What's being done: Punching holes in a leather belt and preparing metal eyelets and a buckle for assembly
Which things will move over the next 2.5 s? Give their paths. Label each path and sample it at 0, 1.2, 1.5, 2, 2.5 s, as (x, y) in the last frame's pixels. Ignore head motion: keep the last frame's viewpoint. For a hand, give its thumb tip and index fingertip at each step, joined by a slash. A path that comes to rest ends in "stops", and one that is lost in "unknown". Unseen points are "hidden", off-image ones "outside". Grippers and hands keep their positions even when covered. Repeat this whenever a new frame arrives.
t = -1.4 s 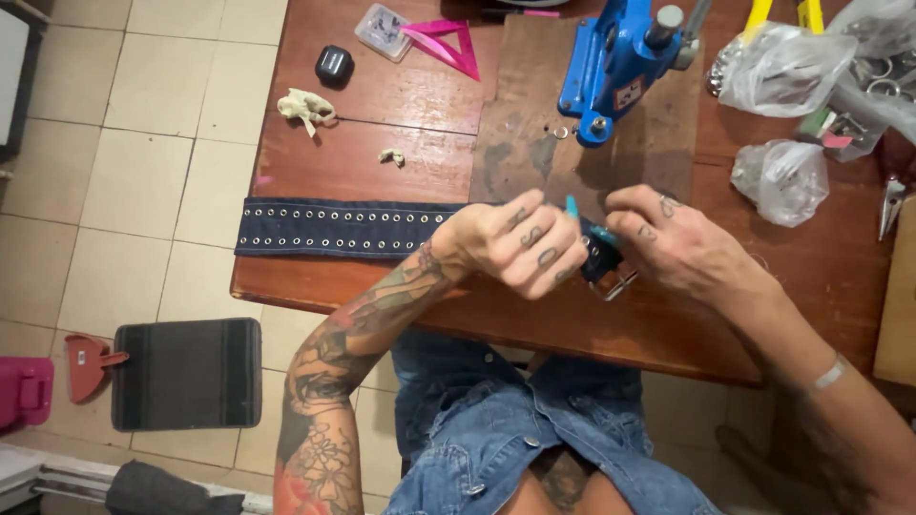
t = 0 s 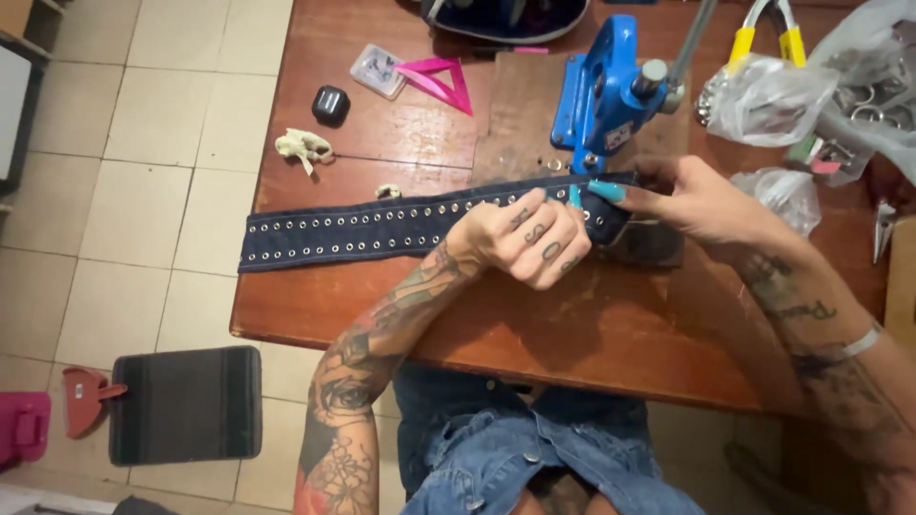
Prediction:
dark blue belt with eyelets and buckle: (437, 225) (444, 217) (436, 220) (449, 210) (436, 226)
left hand: (580, 208)/(566, 223) (565, 222)/(546, 223) (550, 219)/(536, 211) (528, 180)/(533, 169) (513, 204)/(518, 190)
right hand: (613, 193)/(600, 188) (593, 197)/(611, 198) (590, 193)/(610, 204) (603, 176)/(628, 162) (585, 204)/(604, 198)

